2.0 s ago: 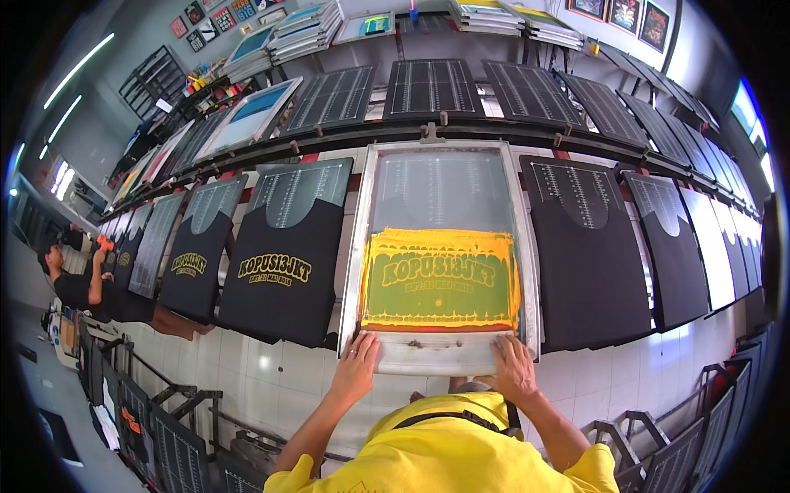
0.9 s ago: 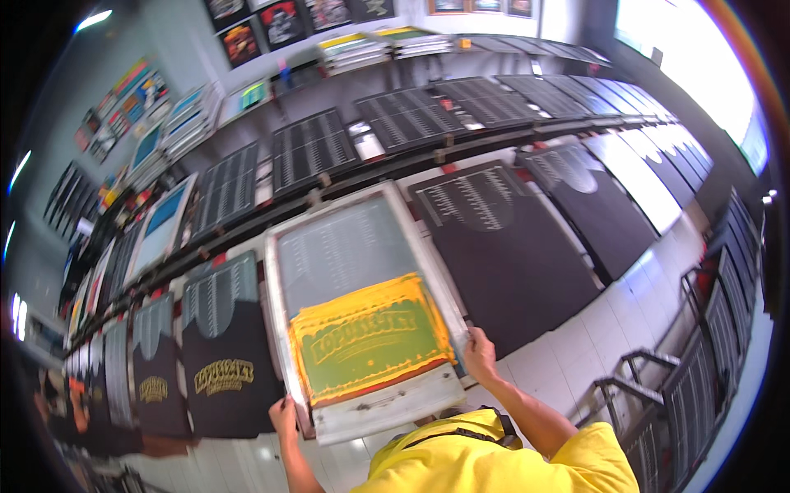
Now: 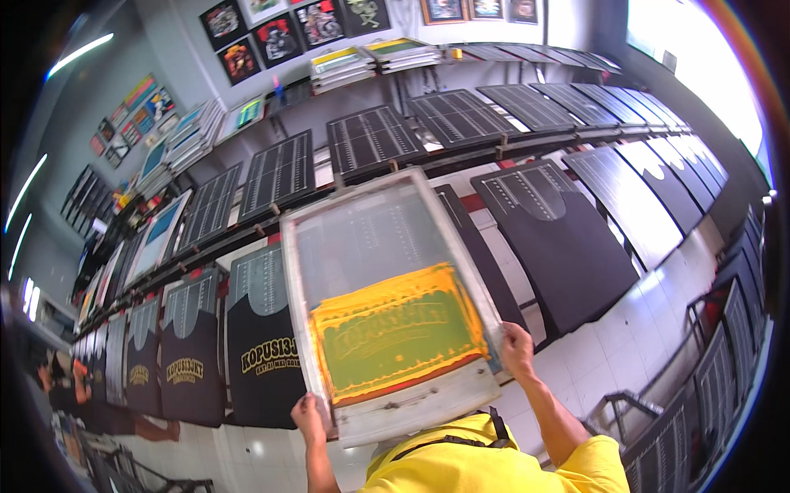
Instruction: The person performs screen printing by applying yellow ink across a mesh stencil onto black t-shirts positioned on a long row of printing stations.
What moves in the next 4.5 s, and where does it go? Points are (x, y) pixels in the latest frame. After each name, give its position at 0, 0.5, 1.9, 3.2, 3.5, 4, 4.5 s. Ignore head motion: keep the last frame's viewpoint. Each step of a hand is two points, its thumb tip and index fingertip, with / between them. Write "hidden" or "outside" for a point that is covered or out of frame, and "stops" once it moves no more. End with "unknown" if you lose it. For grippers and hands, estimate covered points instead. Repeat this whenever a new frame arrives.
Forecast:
aluminum screen printing frame with stencil: (385, 296) (429, 284) (436, 289) (428, 285) stops
metal-handled squeegee: (417, 403) (417, 403) (417, 403) (442, 301) (432, 275) (461, 349) (460, 364)
left hand: (309, 394)/(315, 397) (357, 378)/(361, 388) (350, 374)/(350, 378) (470, 396)/(474, 414) (471, 394)/(473, 413) (471, 395)/(474, 412) (415, 395)/(411, 371)
right hand: (506, 333)/(501, 324) (542, 313)/(538, 304) (527, 314)/(525, 305) (475, 302)/(474, 289) (458, 276)/(456, 265) (492, 343)/(489, 333) (500, 347)/(490, 340)

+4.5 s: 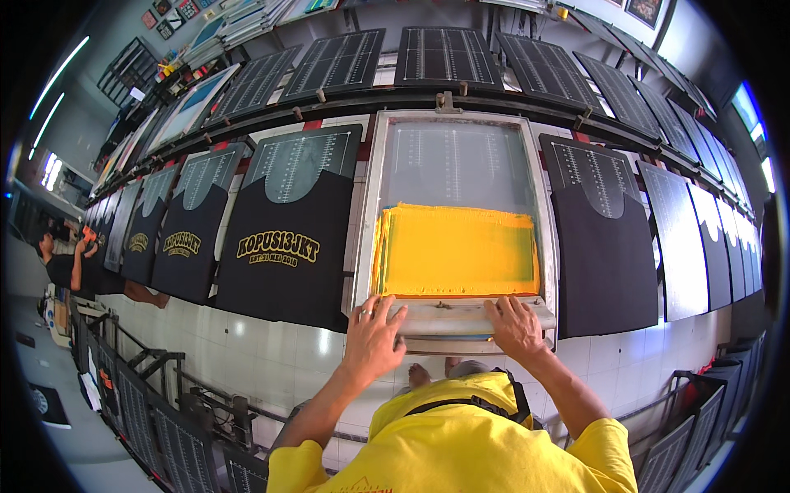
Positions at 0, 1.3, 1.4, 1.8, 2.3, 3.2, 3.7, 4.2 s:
metal-handled squeegee: (454, 318) (453, 333) (454, 319) (455, 237) (450, 334) (452, 291) (447, 337) (614, 333)
left hand: (396, 336)/(401, 308) (381, 330)/(390, 315) (384, 315)/(392, 301) (385, 234)/(397, 224) (380, 329)/(389, 315) (380, 292)/(390, 280) (379, 350)/(389, 326) (354, 315)/(343, 302)
right hand: (500, 321)/(494, 309) (524, 333)/(522, 320) (524, 318)/(522, 306) (523, 244)/(521, 238) (524, 337)/(520, 325) (526, 304)/(524, 297) (498, 363)/(511, 331) (552, 314)/(556, 302)

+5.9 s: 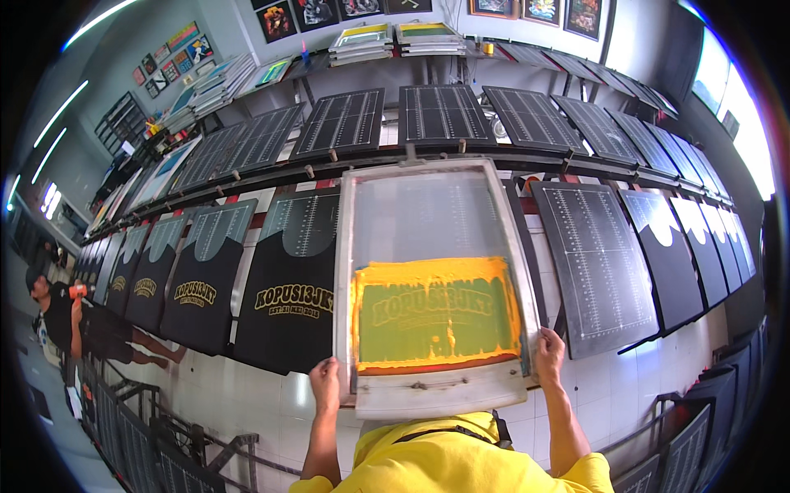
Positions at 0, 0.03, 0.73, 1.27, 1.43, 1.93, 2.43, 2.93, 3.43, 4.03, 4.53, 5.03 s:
aluminum screen printing frame with stencil: (431, 274) (438, 276) (468, 273) stops
metal-handled squeegee: (441, 391) (441, 391) (441, 391) (441, 391) (441, 391) (441, 391) (477, 363) (481, 295) (473, 264) (482, 354) (482, 359) (470, 280)
left hand: (332, 359)/(335, 359) (340, 360)/(343, 360) (378, 344)/(378, 349) (373, 345)/(372, 354) (376, 345)/(373, 356) (384, 351)/(381, 345) (480, 399)/(481, 398) (475, 387)/(478, 401) (474, 390)/(471, 407) (474, 396)/(472, 405) (419, 370)/(424, 349) (413, 280)/(420, 271)
right hand: (541, 337)/(539, 328) (547, 337)/(545, 329) (566, 328)/(565, 321) (562, 328)/(560, 326) (562, 328)/(560, 325) (561, 332)/(564, 316) (517, 375)/(510, 358) (509, 303)/(510, 292) (501, 272)/(498, 261) (515, 355)/(510, 347) (544, 351)/(537, 335) (531, 280)/(528, 275)

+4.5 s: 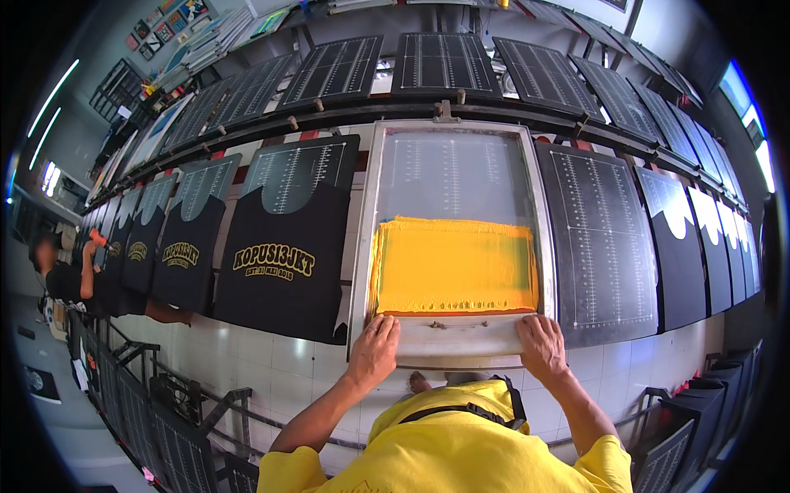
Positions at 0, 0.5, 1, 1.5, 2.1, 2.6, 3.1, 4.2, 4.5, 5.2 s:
aluminum screen printing frame with stencil: (453, 234) (453, 234) (453, 234) (453, 234) (453, 234) (453, 234) (453, 234) (451, 236) (450, 234) (495, 221)
metal-handled squeegee: (458, 335) (455, 246) (450, 347) (455, 255) (449, 352) (454, 252) (452, 335) (653, 338) stops
left hand: (389, 341)/(395, 319) (389, 243)/(399, 233) (384, 342)/(387, 329) (388, 251)/(395, 243) (383, 348)/(386, 337) (382, 249)/(395, 238) (382, 332)/(387, 320) (342, 318)/(338, 328) (337, 312)/(338, 321) (359, 303)/(366, 303)
right hand: (526, 337)/(520, 319) (522, 254)/(519, 247) (522, 352)/(517, 335) (523, 264)/(520, 258) (521, 360)/(517, 342) (520, 259)/(516, 252) (519, 349)/(517, 331) (546, 328)/(545, 322) (544, 321)/(544, 316) (582, 310)/(582, 299)

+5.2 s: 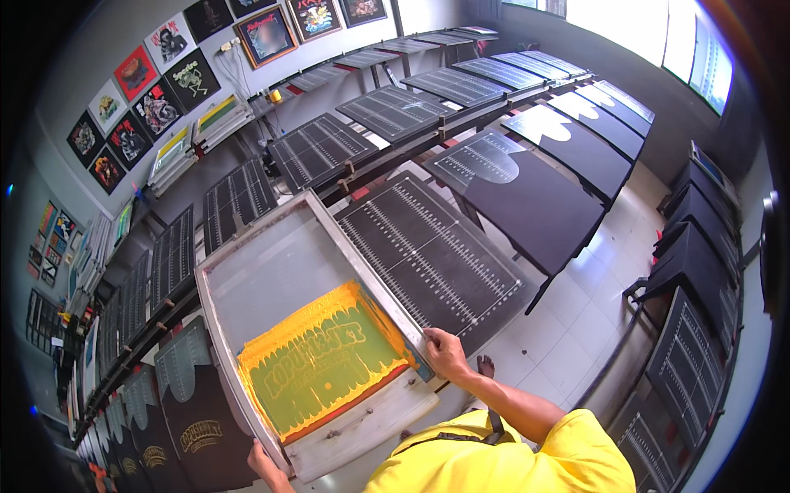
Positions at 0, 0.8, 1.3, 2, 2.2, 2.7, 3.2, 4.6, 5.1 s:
aluminum screen printing frame with stencil: (306, 327) (462, 222) (512, 206) (510, 200) stops
metal-handled squeegee: (363, 425) (363, 425) (363, 425) (363, 425) (363, 425) (363, 425) (363, 425) (516, 182) (558, 218)
left hand: (254, 439)/(264, 436) (423, 352)/(426, 353) (501, 307)/(505, 317) (505, 288)/(507, 302) (505, 287)/(507, 300) (511, 291)/(511, 301) (518, 289)/(512, 296) (583, 275)/(584, 287) (584, 265)/(589, 278)
right hand: (429, 340)/(425, 330) (561, 227)/(554, 223) (597, 215)/(591, 211) (586, 200)/(581, 197) (585, 198)/(580, 196) (585, 203)/(579, 201) (587, 198)/(581, 194) (531, 181)/(526, 172) (570, 210)/(565, 201)

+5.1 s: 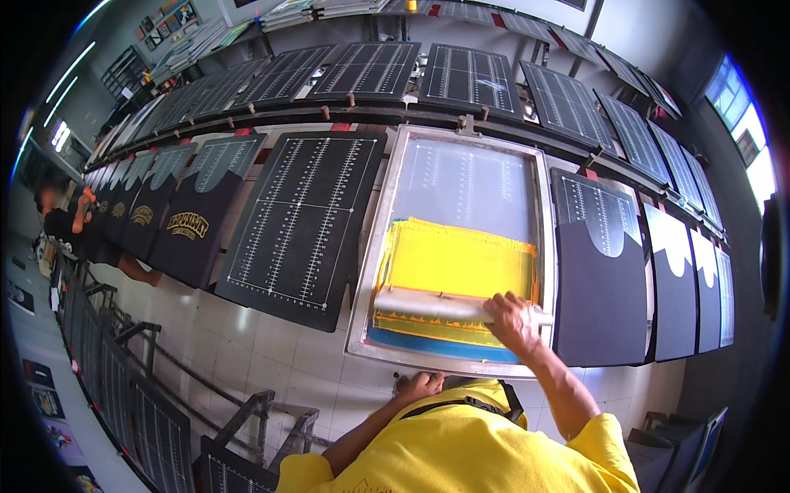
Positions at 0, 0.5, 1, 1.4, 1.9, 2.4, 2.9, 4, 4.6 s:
metal-handled squeegee: (460, 309) (454, 338) (447, 339) (457, 262) (441, 352) (454, 263) (445, 356) (439, 347) (455, 259)
left hand: (443, 373)/(439, 387) (419, 372)/(413, 360) (394, 324)/(398, 313) (399, 251)/(411, 243) (382, 333)/(387, 323) (394, 243)/(404, 238) (387, 336)/(394, 326) (378, 327)/(387, 316) (394, 248)/(403, 243)
right hand: (488, 319)/(489, 306) (486, 349)/(483, 335) (517, 347)/(513, 330) (521, 276)/(521, 266) (507, 365)/(506, 345) (515, 279)/(514, 270) (515, 366)/(515, 346) (508, 359)/(506, 339) (521, 271)/(519, 266)

